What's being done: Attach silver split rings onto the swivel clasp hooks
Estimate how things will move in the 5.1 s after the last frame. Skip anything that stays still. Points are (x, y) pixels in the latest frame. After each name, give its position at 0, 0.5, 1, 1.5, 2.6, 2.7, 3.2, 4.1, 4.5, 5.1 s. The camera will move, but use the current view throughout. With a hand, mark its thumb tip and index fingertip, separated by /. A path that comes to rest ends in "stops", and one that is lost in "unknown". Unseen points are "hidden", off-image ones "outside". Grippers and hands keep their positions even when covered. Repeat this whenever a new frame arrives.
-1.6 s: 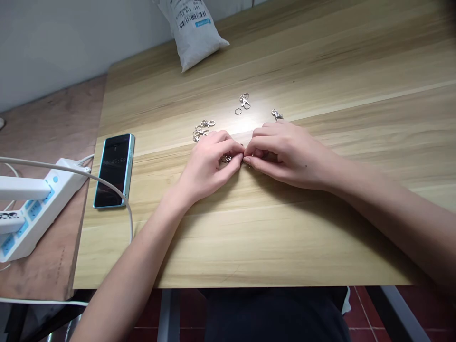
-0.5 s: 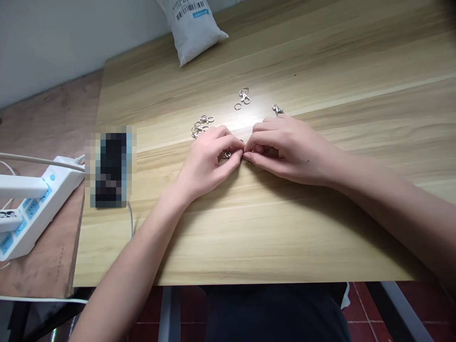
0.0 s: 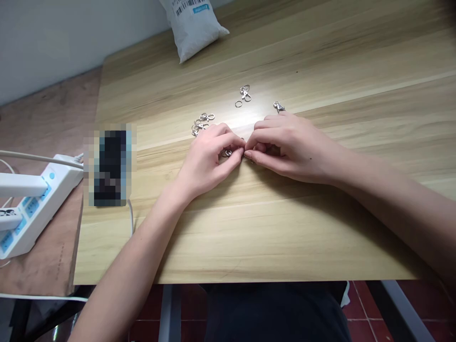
right hand: (249, 153)/(252, 159) (249, 154)/(252, 159) (249, 154)/(252, 160) (249, 154)/(251, 160) (249, 155)/(252, 159) (250, 153)/(252, 158) (251, 144)/(253, 152) (251, 139)/(249, 147) (252, 137)/(248, 144) (250, 134)/(243, 139)

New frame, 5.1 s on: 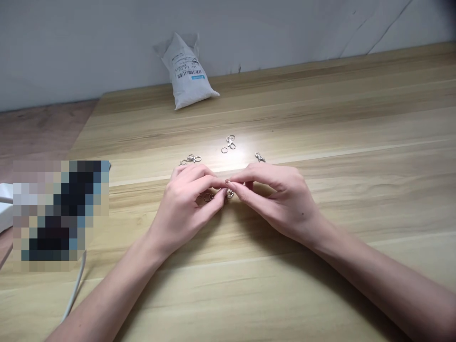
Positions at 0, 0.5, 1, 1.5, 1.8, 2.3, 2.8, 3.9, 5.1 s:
silver split ring with swivel clasps: (229, 189) (228, 191) (230, 194) (228, 199) (230, 199) (225, 198) (224, 197) (227, 197) (228, 199)
right hand: (235, 186)/(228, 190) (234, 188)/(227, 194) (235, 189)/(228, 195) (233, 190)/(230, 197) (237, 192)/(230, 199) (232, 196)/(226, 194) (238, 193)/(228, 196) (233, 187)/(230, 196) (236, 193)/(232, 196)

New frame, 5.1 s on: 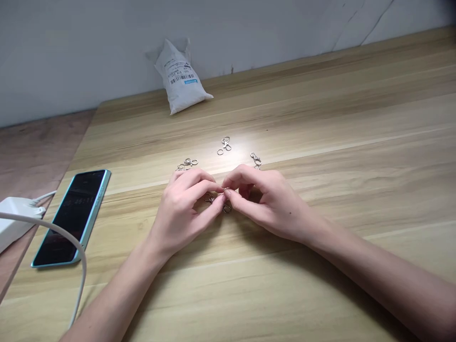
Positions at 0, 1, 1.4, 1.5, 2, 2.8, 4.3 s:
silver split ring with swivel clasps: (224, 200) (226, 203) (227, 203) (227, 203) (227, 207) stops
right hand: (232, 195)/(228, 198) (233, 194)/(230, 197) (234, 194)/(229, 197) (233, 194)/(227, 197) (234, 197)/(227, 201) (234, 200)/(229, 205) (232, 202)/(230, 208)

